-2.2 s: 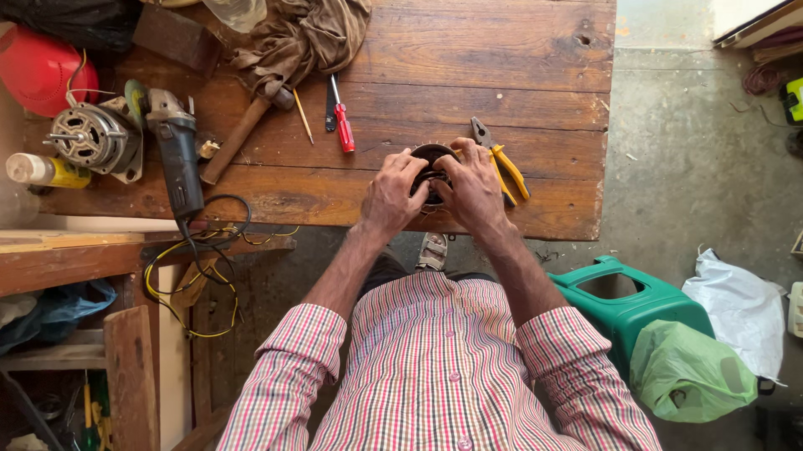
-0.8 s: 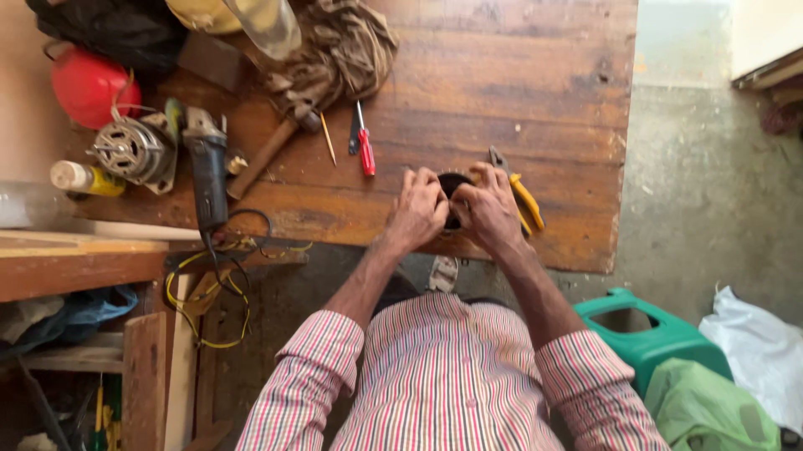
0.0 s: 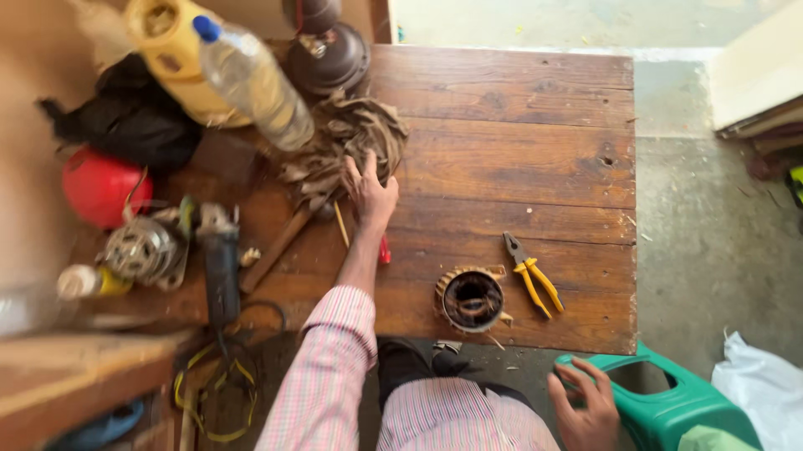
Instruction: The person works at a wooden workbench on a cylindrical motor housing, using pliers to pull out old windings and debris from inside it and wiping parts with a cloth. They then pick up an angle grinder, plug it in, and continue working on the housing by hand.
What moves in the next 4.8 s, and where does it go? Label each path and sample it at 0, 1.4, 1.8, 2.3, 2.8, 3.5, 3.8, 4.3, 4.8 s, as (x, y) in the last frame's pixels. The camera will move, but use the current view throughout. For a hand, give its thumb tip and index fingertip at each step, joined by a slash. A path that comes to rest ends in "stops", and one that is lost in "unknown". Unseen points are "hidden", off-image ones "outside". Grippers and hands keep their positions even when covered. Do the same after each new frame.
bundle of old copper windings: (472, 304) (471, 295) (471, 293) (474, 289) (473, 291) (474, 291) (473, 288) (477, 292) (474, 302)
left hand: (391, 172)/(369, 144) (466, 297)/(457, 282) (470, 312)/(463, 291) (467, 305)/(466, 266) (463, 301)/(477, 264) (467, 306)/(468, 274) (470, 294)/(462, 286) (475, 296)/(468, 275) outside
right hand: (551, 377)/(559, 363) (562, 365)/(569, 352) (550, 381)/(555, 368) (546, 385)/(554, 372) (534, 380)/(540, 367) (534, 380)/(539, 368) (534, 379)/(538, 366) (533, 378)/(538, 365) (466, 406)/(462, 387)

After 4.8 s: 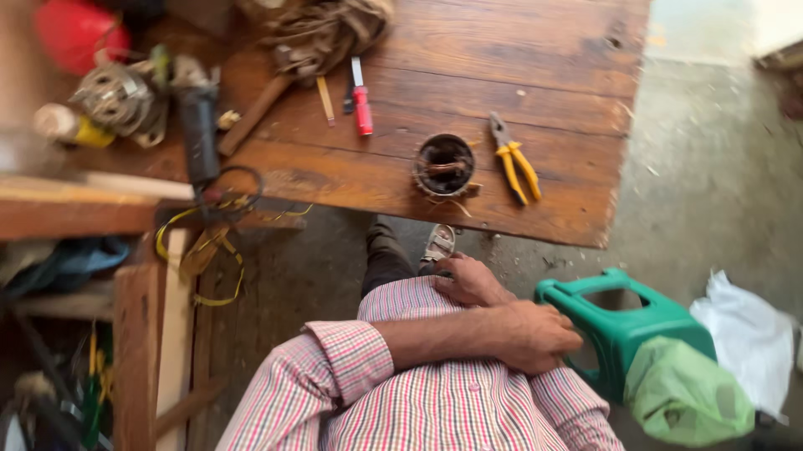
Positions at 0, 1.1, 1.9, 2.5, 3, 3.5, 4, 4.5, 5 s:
black and grey angle grinder: (197, 118) (197, 118) (202, 104) (196, 118) (351, 193) (392, 251) (443, 292) (633, 424) (629, 418)
left hand: (546, 357)/(556, 348) (235, 187)/(223, 179) (236, 154)/(204, 141) (227, 173)/(210, 162) (337, 262)/(328, 212) (246, 162)/(227, 164) (40, 117)/(68, 131) (77, 160)/(91, 165) (541, 387)/(545, 365)
right hand: (433, 285)/(433, 270) (482, 308)/(484, 297) (439, 343)/(440, 342) (446, 343)/(455, 338) (337, 212)/(352, 188) (397, 254)/(416, 229) (444, 286)/(463, 268) (598, 391)/(637, 402) (592, 394)/(608, 380)

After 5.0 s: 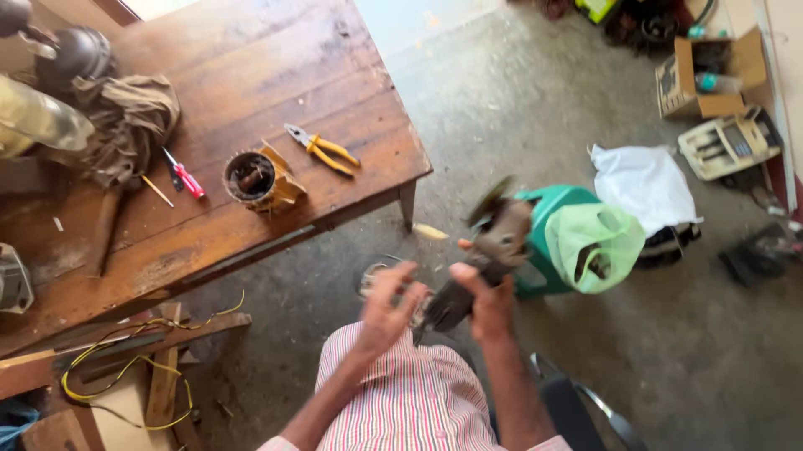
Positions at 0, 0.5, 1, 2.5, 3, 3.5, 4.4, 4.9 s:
black and grey angle grinder: (478, 267) (430, 202) (409, 191) (426, 155) (323, 218) (248, 334) (295, 290) (289, 304)
left hand: (414, 290)/(410, 273) (452, 256)/(443, 212) (445, 213)/(426, 205) (463, 169)/(425, 161) (355, 204)/(333, 221) (275, 316)/(251, 339) (315, 284)/(296, 305) (307, 299)/(292, 320)
right hand: (459, 272)/(469, 255) (410, 228)/(427, 190) (499, 182)/(475, 141) (431, 113)/(412, 131) (541, 74)/(523, 90) (510, 105)/(510, 109) (420, 130)/(417, 128) (410, 131)/(406, 130)

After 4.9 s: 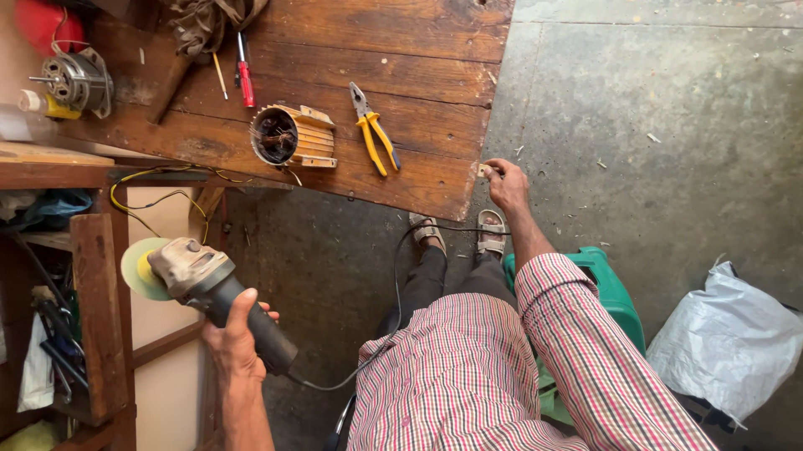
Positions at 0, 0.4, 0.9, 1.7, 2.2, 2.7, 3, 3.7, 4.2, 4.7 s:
black and grey angle grinder: (222, 298) (234, 279) (327, 210) (311, 202) (315, 183) (323, 188) (320, 185) (323, 187) (323, 186) (328, 183)
left hand: (249, 293)/(240, 290) (265, 282)/(262, 284) (350, 229)/(337, 214) (308, 272)/(310, 230) (281, 170)/(267, 127) (303, 158)/(299, 117) stops
right hand: (480, 160)/(481, 152) (493, 157)/(499, 141) (313, 230)/(321, 218) (291, 213)/(315, 203) (294, 197)/(318, 185) (303, 200)/(326, 191) (298, 195)/(324, 185) (302, 198)/(326, 190) stops

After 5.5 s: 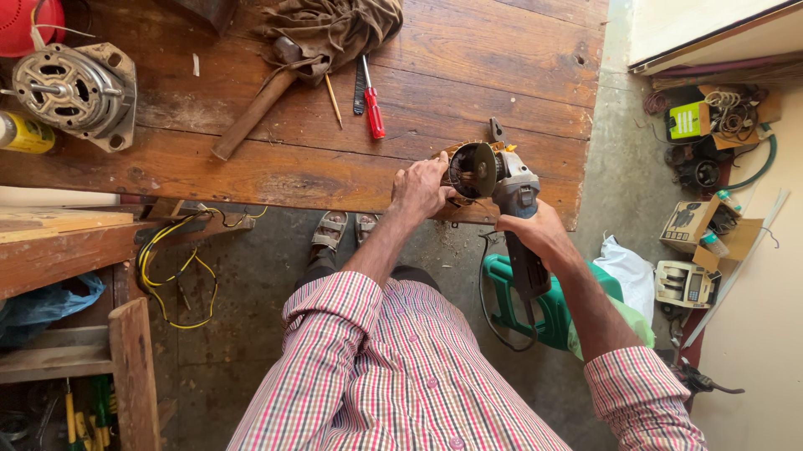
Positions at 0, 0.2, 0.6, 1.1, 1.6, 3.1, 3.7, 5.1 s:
black and grey angle grinder: (518, 209) (517, 210) (516, 210) (555, 223) (600, 260) (599, 242) (347, 263) (218, 83)
left hand: (461, 191)/(446, 148) (460, 192)/(445, 150) (461, 192)/(446, 148) (418, 209)/(405, 184) (548, 310)/(544, 263) (556, 301)/(537, 262) (332, 298)/(302, 259) (231, 140)/(187, 102)
right hand: (498, 225)/(508, 216) (497, 224)/(507, 215) (495, 227)/(506, 218) (529, 228)/(540, 220) (568, 251)/(558, 246) (523, 257)/(515, 256) (460, 287)/(456, 277) (432, 323)/(435, 322)

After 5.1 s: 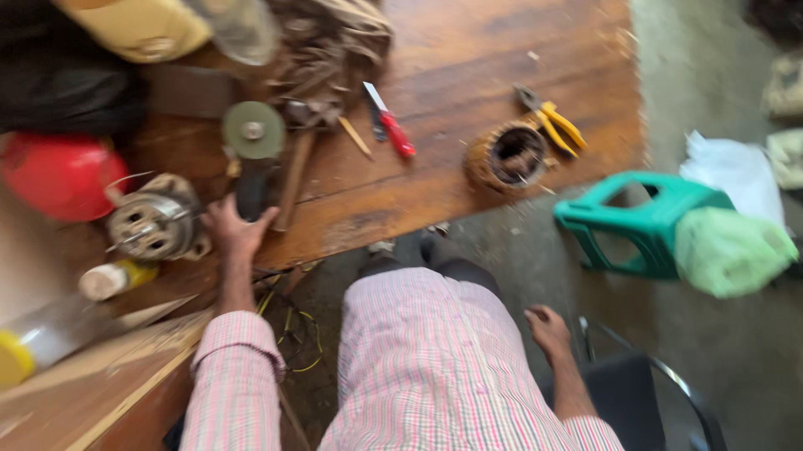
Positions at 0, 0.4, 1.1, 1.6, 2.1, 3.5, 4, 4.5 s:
black and grey angle grinder: (255, 169) (253, 173) (288, 183) stops
left hand: (282, 207)/(236, 188) (275, 204)/(222, 182) (509, 163)/(497, 147) (503, 178)/(496, 159) (501, 170)/(495, 163) (485, 163)/(478, 159) (504, 179)/(498, 156) (501, 169)/(496, 162)
right hand: (522, 306)/(525, 303) (503, 313)/(510, 306) (587, 193)/(580, 174) (525, 170)/(507, 153) (518, 166)/(515, 156) (531, 143)/(529, 139) (517, 172)/(509, 155) (516, 161)/(516, 151)

